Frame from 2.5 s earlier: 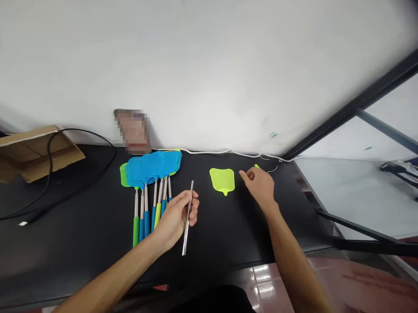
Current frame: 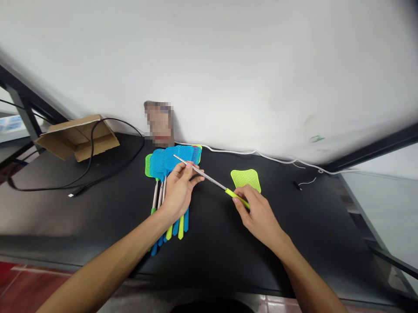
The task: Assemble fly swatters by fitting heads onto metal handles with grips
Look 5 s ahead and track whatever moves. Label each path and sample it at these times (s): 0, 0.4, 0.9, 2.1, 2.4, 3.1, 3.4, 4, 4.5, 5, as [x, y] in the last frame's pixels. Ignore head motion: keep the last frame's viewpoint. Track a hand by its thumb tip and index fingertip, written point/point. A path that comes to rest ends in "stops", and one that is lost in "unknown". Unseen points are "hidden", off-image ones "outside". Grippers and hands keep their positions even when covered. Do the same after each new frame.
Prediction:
telescopic metal rod: [202, 173] [203, 174] [207, 176] [208, 182] [215, 188] [223, 211] [226, 211] [230, 205] [222, 210] [229, 204]
yellow-green handle grip: [238, 198] [239, 197] [237, 201] [224, 212] [193, 227] [182, 240] [181, 243] [180, 237] [179, 239] [186, 231]
left hand: [194, 164]/[194, 168] [195, 166]/[197, 169] [208, 174]/[211, 175] [213, 182]/[216, 187] [219, 187]/[225, 192] [233, 210]/[224, 225] [234, 209]/[229, 224] [231, 207]/[228, 220] [232, 208]/[227, 220] [230, 205]/[225, 220]
right hand: [237, 199]/[235, 199] [238, 197]/[236, 197] [232, 202]/[232, 198] [223, 209]/[217, 216] [229, 202]/[226, 210] [231, 203]/[234, 212] [238, 198]/[243, 213] [256, 183]/[257, 196] [229, 202]/[232, 216] [243, 190]/[248, 210]

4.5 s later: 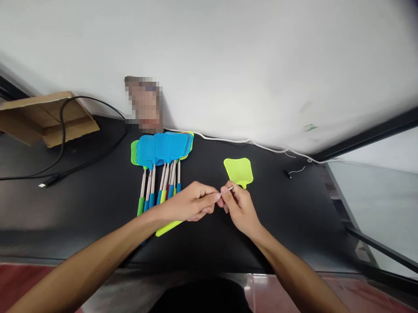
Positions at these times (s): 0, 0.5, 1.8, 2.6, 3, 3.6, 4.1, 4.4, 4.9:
telescopic metal rod: [214, 197] [221, 191] [222, 191] [217, 185] [211, 179] [216, 184] [220, 190] stops
yellow-green handle grip: [168, 228] [175, 220] [169, 220] [173, 216] [183, 210] [190, 214] [193, 223] stops
yellow-green swatter head: [239, 171] [239, 171] [239, 171] [239, 171] [237, 171] [244, 164] [254, 158] stops
left hand: [224, 195]/[219, 208] [222, 192]/[217, 208] [220, 195]/[212, 209] [218, 188]/[214, 202] [215, 179]/[216, 184] [219, 184]/[219, 190] [225, 194]/[223, 196] stops
right hand: [221, 189]/[224, 204] [236, 178]/[240, 197] [250, 169]/[252, 187] [241, 173]/[238, 191] [246, 172]/[254, 163] [251, 167]/[250, 173] [249, 173]/[248, 173] [249, 174]/[248, 174] [248, 176]/[247, 175]

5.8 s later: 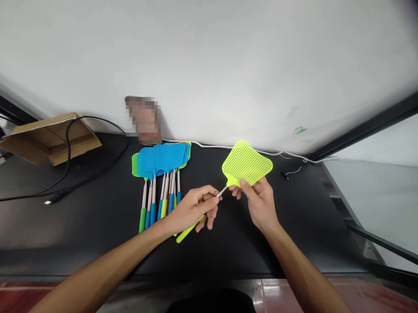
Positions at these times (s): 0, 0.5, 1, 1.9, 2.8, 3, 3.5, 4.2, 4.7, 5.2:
telescopic metal rod: [217, 197] [216, 196] [211, 205] [218, 204] [220, 202] [214, 208] [215, 208] [202, 193] [172, 178] [165, 180]
yellow-green handle grip: [188, 231] [184, 234] [183, 241] [184, 244] [194, 244] [196, 244] [193, 252] [193, 234] [174, 216] [171, 210]
yellow-green swatter head: [246, 165] [243, 168] [245, 167] [246, 173] [246, 176] [238, 170] [234, 169] [210, 149] [168, 137] [162, 150]
left hand: [222, 198]/[222, 202] [223, 198]/[222, 203] [219, 198]/[220, 210] [225, 203]/[226, 213] [226, 204]/[224, 218] [225, 199]/[227, 207] [221, 199]/[224, 209] [208, 180]/[212, 183] [171, 165]/[168, 170] [167, 170]/[160, 176]
right hand: [242, 181]/[242, 179] [237, 183]/[236, 187] [249, 184]/[226, 187] [235, 188]/[241, 205] [233, 188]/[242, 205] [230, 189]/[228, 200] [227, 186]/[231, 202] [227, 185]/[223, 196] [232, 184]/[231, 192] [230, 189]/[230, 198]

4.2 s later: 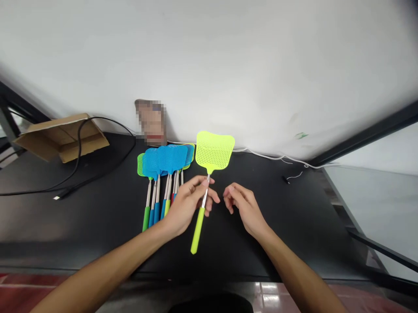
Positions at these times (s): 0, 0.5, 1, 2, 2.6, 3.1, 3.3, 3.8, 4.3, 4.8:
telescopic metal rod: [205, 193] [176, 179] [169, 181] hidden hidden hidden hidden hidden hidden hidden
yellow-green handle grip: [197, 230] [178, 213] [174, 208] [168, 217] stops
yellow-green swatter head: [214, 151] [174, 139] [167, 151] [166, 155] stops
left hand: [211, 181]/[215, 184] [175, 165]/[173, 171] [171, 170]/[164, 176] [173, 167]/[164, 173] [187, 172]/[178, 179] stops
right hand: [229, 186]/[225, 197] [234, 185]/[233, 193] [232, 191]/[232, 199] [225, 199]/[221, 200] [221, 211]/[213, 196] [221, 212]/[212, 196] [221, 212]/[212, 197] [221, 212]/[212, 197] [221, 212]/[212, 197] [217, 208]/[212, 196]

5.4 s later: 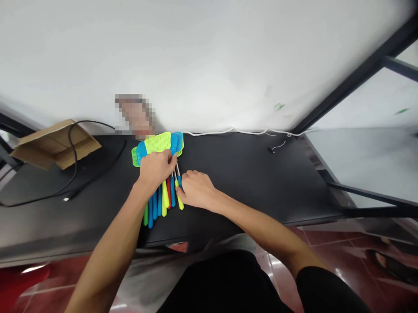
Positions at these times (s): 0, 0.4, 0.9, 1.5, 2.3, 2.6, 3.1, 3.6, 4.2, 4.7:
yellow-green swatter with metal shaft: hidden hidden [188, 142] [185, 149] [168, 135] [162, 134] [164, 131] [142, 123] [124, 111] [144, 116]
blue handle grip: [180, 183] [191, 182] [204, 182] [223, 182] [203, 192] [209, 180] [207, 179] [210, 173] [216, 168] [213, 166]
left hand: [175, 156]/[169, 162] [176, 157]/[170, 163] [182, 159]/[175, 165] [173, 163]/[175, 164] [182, 149]/[190, 151] [190, 154]/[193, 158] [198, 165]/[198, 164] [188, 154]/[185, 155] [163, 139]/[163, 139] [188, 151]/[186, 149]
right hand: [178, 187]/[186, 183] [188, 182]/[196, 187] [201, 182]/[211, 185] [219, 180]/[229, 181] [199, 192]/[205, 195] [204, 180]/[201, 184] [204, 173]/[202, 186] [206, 174]/[204, 179] [212, 169]/[209, 170] [212, 168]/[208, 168]

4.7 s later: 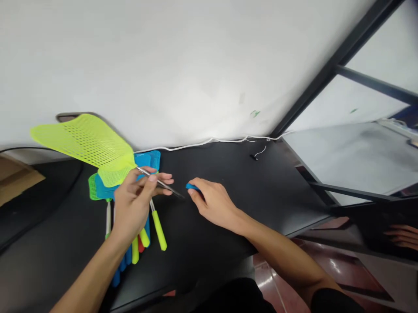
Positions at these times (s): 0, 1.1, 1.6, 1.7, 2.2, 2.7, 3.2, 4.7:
yellow-green swatter with metal shaft: [88, 142] [58, 162] [57, 163] [63, 165] [74, 166] [115, 169] [116, 168] [197, 167]
blue handle grip: [193, 188] [195, 195] [195, 195] [196, 196] [197, 195] [196, 196] [195, 198] [154, 256]
left hand: [159, 177]/[157, 173] [136, 173]/[136, 176] [135, 173]/[136, 176] [134, 173]/[136, 177] [141, 174]/[142, 175] [166, 182]/[171, 184] [165, 182]/[172, 187] [184, 201]/[194, 193]
right hand: [192, 190]/[188, 190] [190, 196]/[184, 194] [190, 194]/[183, 192] [190, 195]/[183, 192] [191, 195]/[190, 192] [191, 196]/[191, 195] [190, 199]/[190, 199] [198, 174]/[198, 180]

